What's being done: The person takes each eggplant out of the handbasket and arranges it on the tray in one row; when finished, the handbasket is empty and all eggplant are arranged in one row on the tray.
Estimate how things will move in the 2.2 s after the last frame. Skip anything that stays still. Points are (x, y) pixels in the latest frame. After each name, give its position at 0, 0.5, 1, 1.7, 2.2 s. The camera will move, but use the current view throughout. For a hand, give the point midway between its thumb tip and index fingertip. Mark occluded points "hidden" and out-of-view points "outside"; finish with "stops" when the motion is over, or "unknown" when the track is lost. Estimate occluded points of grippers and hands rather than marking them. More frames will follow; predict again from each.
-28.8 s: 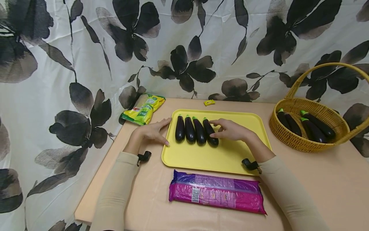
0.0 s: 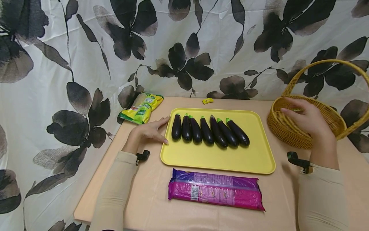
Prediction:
dark purple eggplant with green stem: (309, 123) (309, 123) (306, 120) (302, 123) (297, 123)
right hand: (284, 103) (293, 107) (300, 113) (300, 116) (298, 120)

